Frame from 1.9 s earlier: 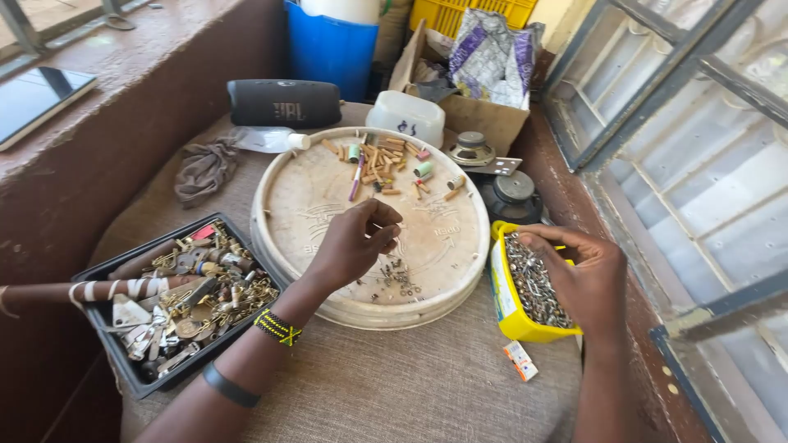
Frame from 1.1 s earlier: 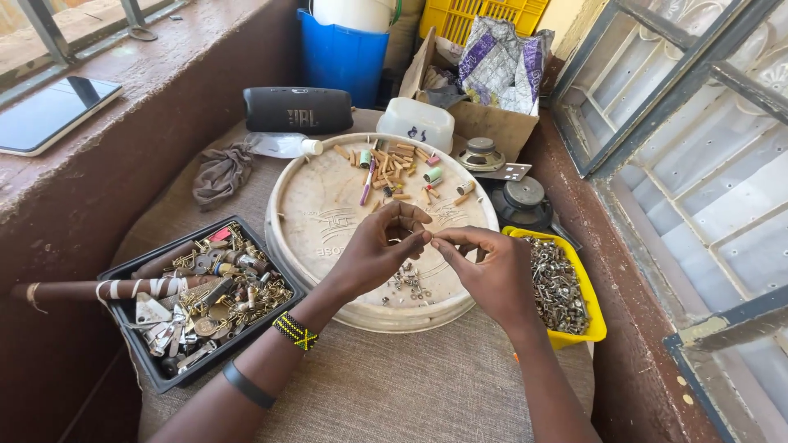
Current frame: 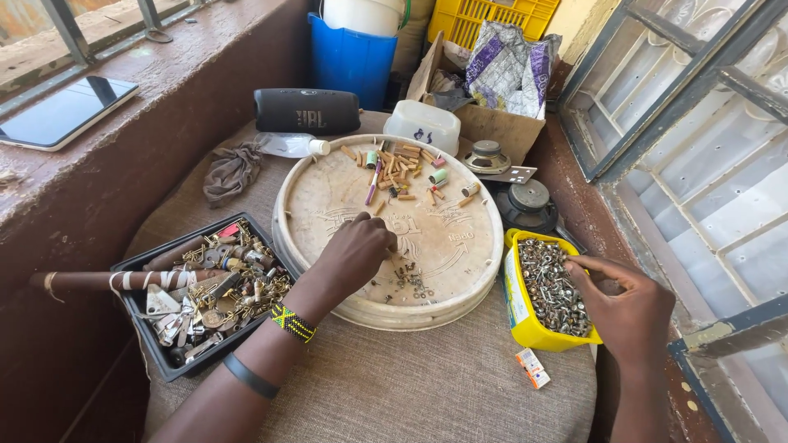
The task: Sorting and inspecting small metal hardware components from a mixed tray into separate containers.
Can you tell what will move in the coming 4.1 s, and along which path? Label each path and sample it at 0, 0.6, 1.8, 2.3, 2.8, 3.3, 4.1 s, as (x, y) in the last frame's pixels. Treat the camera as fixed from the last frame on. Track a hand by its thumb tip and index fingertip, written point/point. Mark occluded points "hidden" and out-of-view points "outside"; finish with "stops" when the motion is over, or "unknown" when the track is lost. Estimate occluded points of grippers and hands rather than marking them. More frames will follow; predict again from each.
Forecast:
small metal screw: hidden hidden hidden hidden (419, 229) (447, 225) (574, 263)
left hand: (388, 251)/(390, 254) (385, 252)/(391, 244) (393, 243)/(400, 241) (395, 247)/(396, 239) (412, 229)/(412, 219) (412, 237)/(414, 226) (412, 257)/(415, 251)
right hand: (572, 269)/(578, 255) (429, 257)/(416, 246) (577, 262)/(580, 248) (427, 245)/(418, 239) (419, 236)/(420, 227) (449, 230)/(446, 224) (577, 265)/(584, 260)

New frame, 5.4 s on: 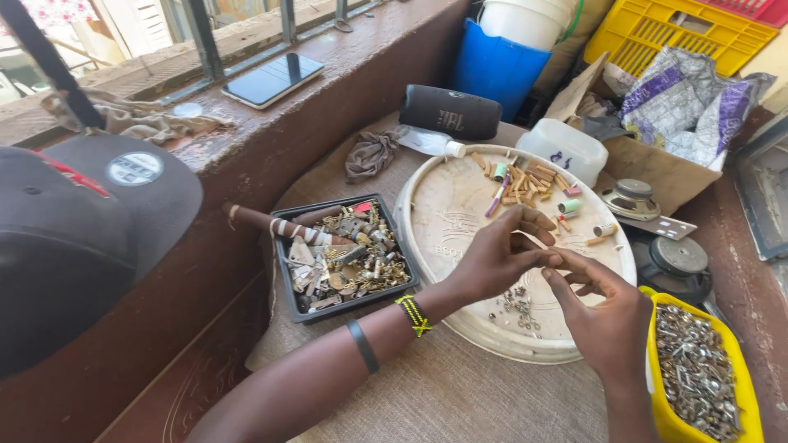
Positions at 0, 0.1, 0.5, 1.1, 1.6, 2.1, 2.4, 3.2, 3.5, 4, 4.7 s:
small metal screw: (550, 261) (559, 264) (573, 263) hidden hidden hidden hidden hidden hidden hidden hidden
small metal washer: hidden hidden hidden hidden (541, 273) (561, 266) (584, 271) hidden hidden hidden hidden
small metal washer: hidden hidden hidden hidden hidden hidden (557, 256) (562, 271) (570, 273) (675, 327) hidden
left hand: (557, 258)/(548, 231) (562, 260)/(553, 227) (563, 257)/(561, 226) (532, 292)/(530, 299) (531, 289)/(529, 280) (557, 264)/(557, 257) (558, 260)/(556, 250) (565, 274)/(562, 265) (573, 272)/(569, 261) (560, 256)/(554, 257) (587, 294)/(565, 299)
right hand: (548, 272)/(555, 250) (556, 270)/(559, 256) (576, 269)/(583, 258) (735, 364)/(750, 345) (557, 289)/(544, 276) (562, 271)/(560, 265) (588, 277)/(582, 272) (664, 350)/(655, 333) (576, 285)/(575, 273) (671, 336)/(680, 330) (573, 320)/(584, 297)

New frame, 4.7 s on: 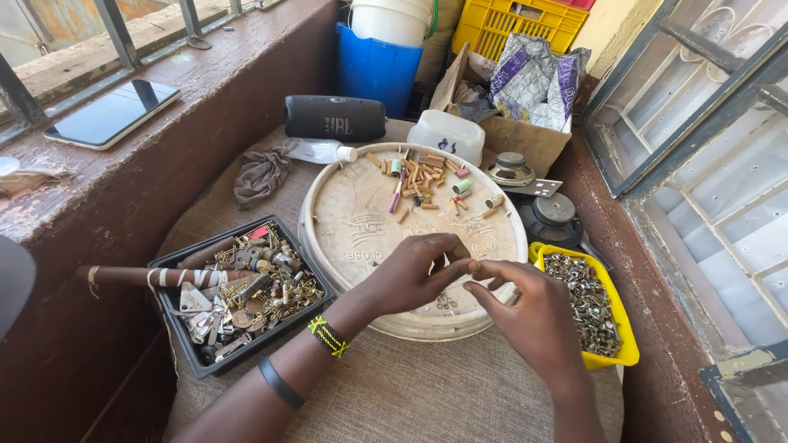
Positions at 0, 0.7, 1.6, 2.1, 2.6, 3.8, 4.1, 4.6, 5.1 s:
small metal screw: hidden hidden hidden hidden hidden (456, 260) (468, 256) (572, 268) hidden
left hand: (476, 264)/(462, 274) (472, 283)/(460, 287) (444, 293)/(438, 286) (448, 278)/(444, 269) (425, 279)/(422, 273) (454, 257)/(450, 258) (460, 257)/(457, 258) (463, 258)/(464, 258) (467, 260)/(470, 262)
right hand: (473, 291)/(477, 267) (537, 305)/(540, 299) (468, 297)/(459, 298) (460, 290)/(456, 285) (446, 296)/(443, 291) (464, 261)/(455, 260) (470, 260)/(466, 254) (574, 272)/(578, 265) (481, 269)/(474, 247)

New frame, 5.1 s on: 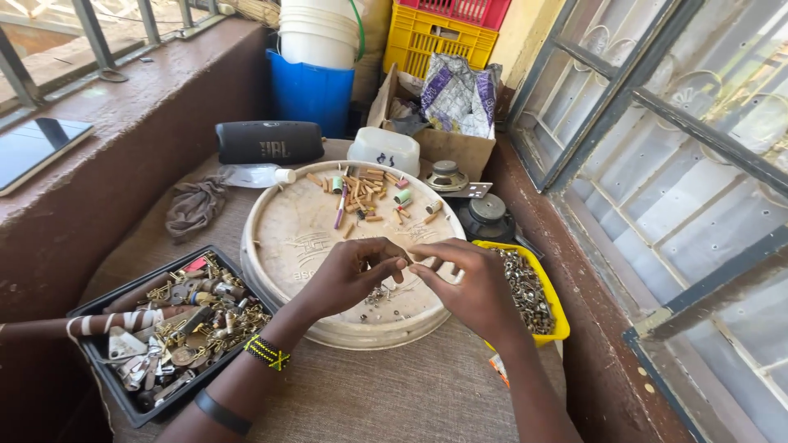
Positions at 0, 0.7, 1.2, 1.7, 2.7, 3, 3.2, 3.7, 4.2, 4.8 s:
small metal screw: (408, 265) (405, 262) (417, 270) (423, 265) (487, 264) hidden hidden hidden hidden hidden
left hand: (404, 261)/(408, 263) (407, 265)/(408, 272) (412, 275)/(419, 282) (419, 269)/(422, 275) (407, 262)/(408, 272) (409, 268)/(412, 281) (410, 268)/(411, 284) (377, 278)/(384, 276) (381, 288)/(378, 287) (396, 272)/(393, 257)
right hand: (416, 267)/(406, 248) (406, 262)/(408, 260) (425, 268)/(419, 269) (429, 264)/(423, 259) (497, 265)/(491, 259) (420, 279)/(411, 261) (413, 276)/(410, 268) (553, 254)/(551, 241) (403, 288)/(393, 283) (407, 266)/(404, 264)

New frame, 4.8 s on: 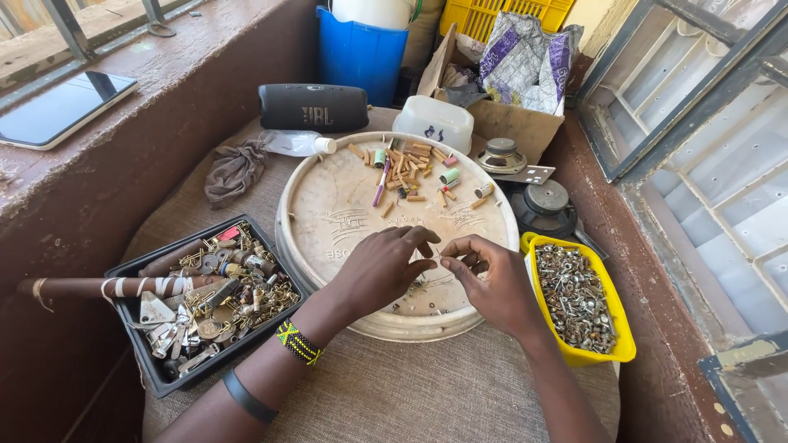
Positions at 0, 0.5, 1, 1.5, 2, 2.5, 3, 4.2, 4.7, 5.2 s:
small metal fastener: hidden hidden hidden hidden hidden (435, 239) (445, 255) hidden hidden hidden
left hand: (431, 264)/(430, 247) (406, 240)/(398, 241) (376, 219)/(372, 218) (379, 210)/(381, 214) (387, 203)/(393, 196) (436, 229)/(429, 227) (449, 249)/(441, 242) (394, 277)/(396, 280) (391, 261)/(388, 263) (382, 264)/(384, 265)
right hand: (444, 259)/(441, 256) (440, 284)/(430, 267) (451, 284)/(442, 275) (446, 288)/(448, 283) (443, 286)/(444, 285) (433, 248)/(434, 240) (441, 257)/(449, 250) (566, 273)/(568, 257) (425, 279)/(415, 269) (407, 269)/(406, 263)

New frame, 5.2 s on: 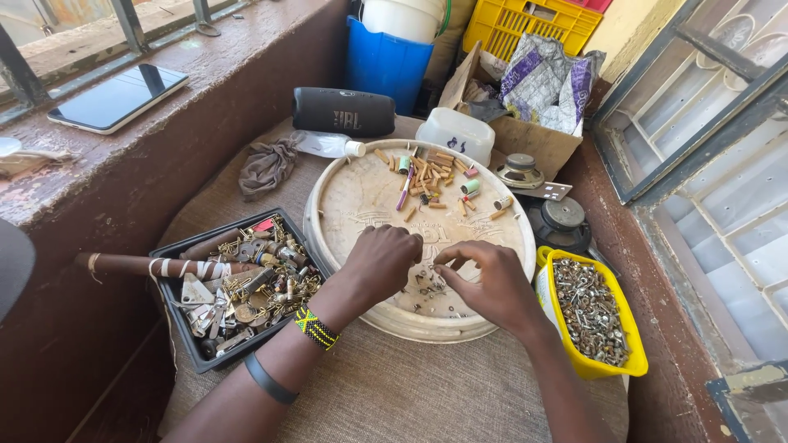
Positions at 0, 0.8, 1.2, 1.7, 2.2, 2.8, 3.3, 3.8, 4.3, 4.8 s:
small metal fastener: hidden hidden hidden hidden hidden (442, 228) (484, 257) (608, 304) hidden hidden
left hand: (407, 266)/(409, 267) (410, 264)/(412, 254) (424, 275)/(430, 264) (368, 240)/(384, 241) (381, 260)/(385, 259) (430, 241)/(434, 225) (480, 253)/(472, 237) (386, 247)/(405, 255) (372, 279)/(367, 271) (377, 270)/(374, 267)
right hand: (437, 270)/(436, 265) (259, 228)/(250, 198) (406, 234)/(391, 225) (442, 291)/(430, 271) (444, 284)/(440, 281) (449, 270)/(450, 243) (477, 263)/(486, 252) (613, 318)/(611, 300) (541, 312)/(525, 292) (396, 289)/(392, 280)

